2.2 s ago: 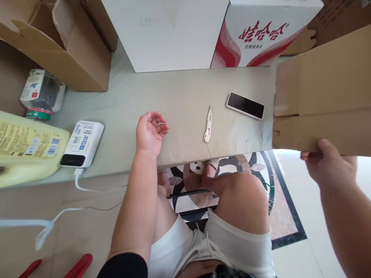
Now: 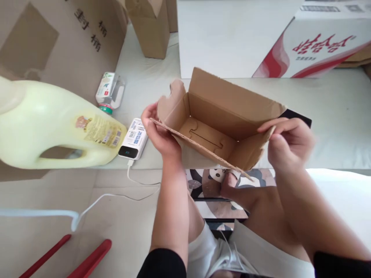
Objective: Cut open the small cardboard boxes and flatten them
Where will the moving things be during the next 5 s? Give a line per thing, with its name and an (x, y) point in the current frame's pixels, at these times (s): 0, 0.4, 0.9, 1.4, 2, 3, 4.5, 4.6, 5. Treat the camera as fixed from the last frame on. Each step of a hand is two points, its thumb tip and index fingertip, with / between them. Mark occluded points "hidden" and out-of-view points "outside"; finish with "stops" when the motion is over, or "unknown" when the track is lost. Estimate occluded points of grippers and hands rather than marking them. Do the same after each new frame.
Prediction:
small brown cardboard box: (212, 124) (216, 121) (212, 128) (213, 132) (213, 132) (212, 132) (225, 89) (231, 92) (224, 109)
left hand: (150, 116)/(158, 111) (194, 109)/(198, 114) (212, 110)/(205, 103) (200, 119)/(212, 110) (192, 123)/(204, 111) (191, 123)/(202, 111) unknown
right hand: (268, 132)/(268, 137) (271, 138)/(285, 117) (287, 150)/(267, 136) (279, 149)/(263, 140) (277, 152)/(262, 139) (279, 152)/(262, 142) (266, 152)/(263, 122) (275, 146)/(270, 123) (271, 145)/(259, 129)

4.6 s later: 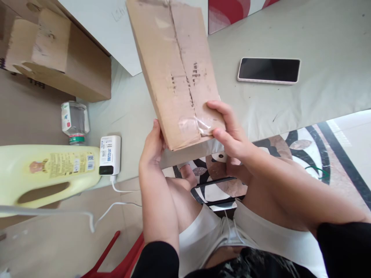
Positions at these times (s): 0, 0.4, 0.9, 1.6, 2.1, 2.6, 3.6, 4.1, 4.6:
small brown cardboard box: (177, 73) (178, 98) (177, 98) (177, 97) (178, 97) (179, 97) (180, 100) (178, 101) (177, 99)
white utility knife: (212, 96) (212, 96) (212, 96) hidden hidden hidden (225, 100) (235, 100) (260, 149)
right hand: (214, 135)/(203, 106) (210, 133)/(199, 116) (210, 134)/(201, 114) (212, 130)/(195, 127) (212, 129)/(196, 124) (211, 132)/(199, 121) (224, 114)/(223, 114) (246, 123)/(229, 106) (233, 144)/(223, 138)

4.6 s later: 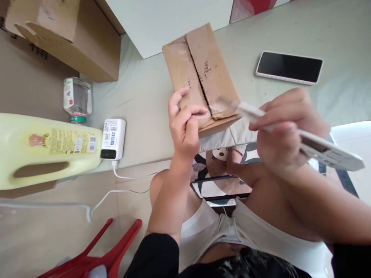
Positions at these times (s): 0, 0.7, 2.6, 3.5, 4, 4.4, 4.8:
small brown cardboard box: (200, 79) (213, 79) (215, 78) (183, 80) (190, 78) (193, 78) (196, 77)
white utility knife: (296, 135) (242, 159) (280, 151) (235, 118) (238, 101) stops
left hand: (194, 116)/(205, 116) (196, 120)/(205, 107) (201, 121)/(207, 110) (148, 113)/(135, 100) unknown
right hand: (268, 127)/(250, 124) (225, 145)/(221, 152) (243, 138)/(244, 133) (228, 124)/(230, 105) (230, 127)/(225, 113) (229, 125)/(227, 107) (230, 121)/(227, 96)

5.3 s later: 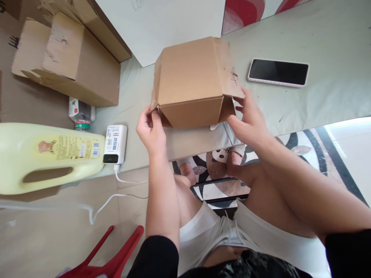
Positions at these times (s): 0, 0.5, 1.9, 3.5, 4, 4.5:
small brown cardboard box: (194, 82) (190, 83) (188, 83) (187, 105) (165, 88) (173, 108)
left hand: (153, 110)/(153, 105) (153, 115)/(136, 104) (145, 114)/(146, 111) unknown
right hand: (230, 119)/(230, 87) (228, 119)/(228, 93) (225, 121)/(223, 93) (251, 98)/(240, 109) (253, 90)/(236, 91) (223, 102)/(229, 107)

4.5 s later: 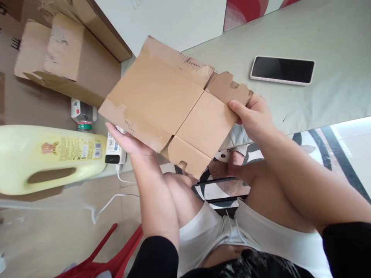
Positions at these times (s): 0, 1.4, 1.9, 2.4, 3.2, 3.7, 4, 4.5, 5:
small brown cardboard box with torn flaps: (70, 60) (70, 60) (70, 60) (70, 60) (140, 100) (173, 112) (180, 110) (179, 115) (183, 118)

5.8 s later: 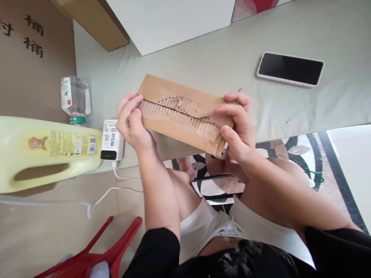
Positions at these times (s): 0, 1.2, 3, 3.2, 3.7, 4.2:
small brown cardboard box with torn flaps: (183, 114) (183, 115) (201, 60) (201, 79) (193, 87) (192, 87)
right hand: (222, 130)/(212, 115) (228, 128)/(215, 124) (230, 126)/(218, 95) (237, 119)/(225, 94) (219, 123)/(214, 100) unknown

